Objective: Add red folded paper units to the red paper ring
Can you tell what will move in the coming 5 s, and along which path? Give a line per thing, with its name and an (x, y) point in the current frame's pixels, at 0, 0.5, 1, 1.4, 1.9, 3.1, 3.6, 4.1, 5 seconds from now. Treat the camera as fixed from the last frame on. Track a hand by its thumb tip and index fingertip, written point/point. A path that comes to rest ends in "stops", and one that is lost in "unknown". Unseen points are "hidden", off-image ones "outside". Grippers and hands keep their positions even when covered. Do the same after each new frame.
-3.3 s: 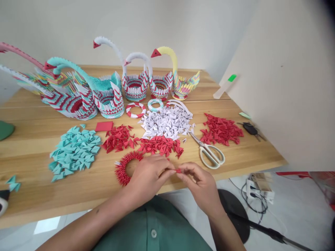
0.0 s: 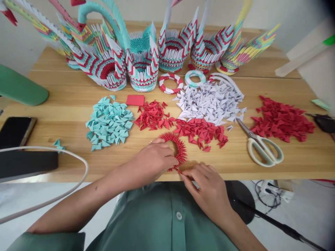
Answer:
red folded paper unit: hidden hidden hidden hidden hidden hidden hidden (208, 149) (212, 155)
left hand: (177, 162)/(172, 167) (177, 160)/(173, 167) (175, 159)/(173, 168) (176, 159)/(171, 167) (176, 160)/(171, 168) (177, 161)/(178, 168) (175, 162)/(180, 164) (144, 200)/(150, 188) (146, 206)/(136, 209)
right hand: (184, 173)/(185, 179) (185, 173)/(184, 176) (185, 172)/(183, 175) (184, 172)/(183, 176) (181, 170)/(182, 176) (178, 164)/(185, 168) (200, 175)/(202, 177) (210, 152)/(209, 145) (214, 156)/(213, 154)

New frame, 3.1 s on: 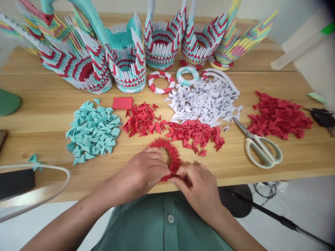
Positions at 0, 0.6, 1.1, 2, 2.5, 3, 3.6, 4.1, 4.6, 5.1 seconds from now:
red folded paper unit: hidden hidden (203, 154) (208, 160) (210, 162) (218, 180) (211, 203) (196, 221) (180, 183) (181, 180)
left hand: (169, 173)/(171, 181) (166, 176)/(172, 178) (138, 212)/(145, 197) (140, 220)/(130, 223) (138, 213)/(142, 201) (138, 218)/(130, 230) (210, 202)/(204, 205) (195, 223)/(192, 237) (173, 179)/(175, 174) (176, 176)/(170, 180)
right hand: (171, 175)/(179, 178) (195, 185)/(198, 187) (206, 157)/(205, 149) (211, 162)/(209, 159) (211, 165)/(209, 158) (219, 181)/(215, 176) (216, 200)/(206, 198) (202, 220)/(199, 225) (187, 185)/(187, 189) (185, 181)/(184, 185)

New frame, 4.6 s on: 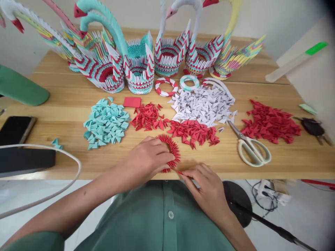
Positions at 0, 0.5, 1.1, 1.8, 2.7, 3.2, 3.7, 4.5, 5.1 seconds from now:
left hand: (172, 164)/(174, 161) (174, 163)/(169, 168) (172, 161)/(172, 168) (171, 160)/(171, 167) (171, 159)/(171, 166) (171, 159)/(171, 167) (171, 158)/(170, 166) (172, 160)/(171, 167) (172, 160)/(177, 160)
right hand: (184, 174)/(184, 177) (182, 171)/(181, 174) (184, 172)/(180, 172) (183, 172)/(180, 172) (182, 172)/(180, 173) (182, 172)/(179, 173) (181, 171)/(179, 173) (178, 168)/(178, 172) (180, 166)/(183, 159)

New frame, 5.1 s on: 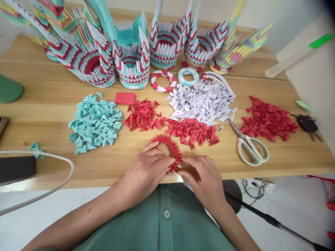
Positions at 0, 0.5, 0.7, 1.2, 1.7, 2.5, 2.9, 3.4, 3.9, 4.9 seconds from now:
red folded paper unit: hidden hidden hidden hidden hidden (194, 144) (206, 176) (201, 183) (186, 172) (183, 170)
left hand: (170, 165)/(176, 164) (171, 164)/(178, 165) (172, 164)/(178, 164) (172, 166)/(179, 166) (171, 165)/(178, 168) (168, 169)/(181, 170) (206, 183)/(206, 176) (206, 180)/(198, 187) (178, 171)/(177, 167) (176, 166)/(176, 168)
right hand: (179, 169)/(182, 161) (176, 166)/(177, 154) (174, 164)/(175, 153) (181, 174)/(181, 176) (179, 171)/(179, 178) (196, 148)/(194, 148) (211, 175)/(212, 165) (203, 181)/(204, 187) (188, 174)/(187, 174) (186, 171)/(187, 173)

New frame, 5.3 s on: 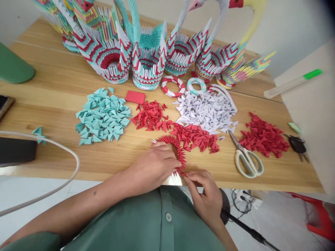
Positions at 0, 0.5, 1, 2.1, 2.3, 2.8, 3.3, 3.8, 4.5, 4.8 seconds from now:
red folded paper unit: (183, 174) (183, 176) (184, 175) (184, 175) (183, 175) (183, 175) (181, 173) (178, 174) (175, 174) hidden
right hand: (187, 177)/(186, 179) (186, 178)/(185, 180) (186, 178)/(186, 180) (186, 178)/(186, 180) (186, 178)/(186, 181) (185, 178)/(185, 180) (186, 177)/(183, 179) (182, 175)/(179, 179) (177, 176)/(179, 177) (176, 174)/(176, 177)

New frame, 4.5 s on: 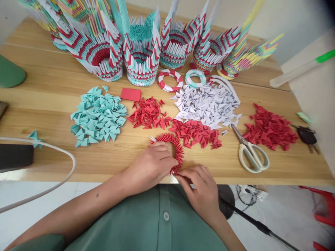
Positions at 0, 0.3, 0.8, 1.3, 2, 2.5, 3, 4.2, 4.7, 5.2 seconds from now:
red folded paper unit: hidden hidden hidden hidden hidden hidden (193, 147) (201, 180) (201, 181) (198, 182)
left hand: (177, 162)/(175, 170) (178, 163)/(177, 170) (178, 163)/(177, 169) (179, 164)/(180, 169) (160, 168)/(163, 148) (149, 159)/(158, 141) (145, 155)/(153, 148) (201, 180)/(197, 185) (195, 181)/(194, 188) (194, 181)/(193, 185)
right hand: (178, 174)/(179, 176) (177, 172)/(177, 176) (179, 171)/(179, 174) (179, 169)/(178, 173) (185, 165)/(185, 149) (190, 160)/(186, 149) (198, 148)/(195, 147) (205, 178)/(202, 183) (199, 183)/(194, 176) (196, 182)/(196, 183)

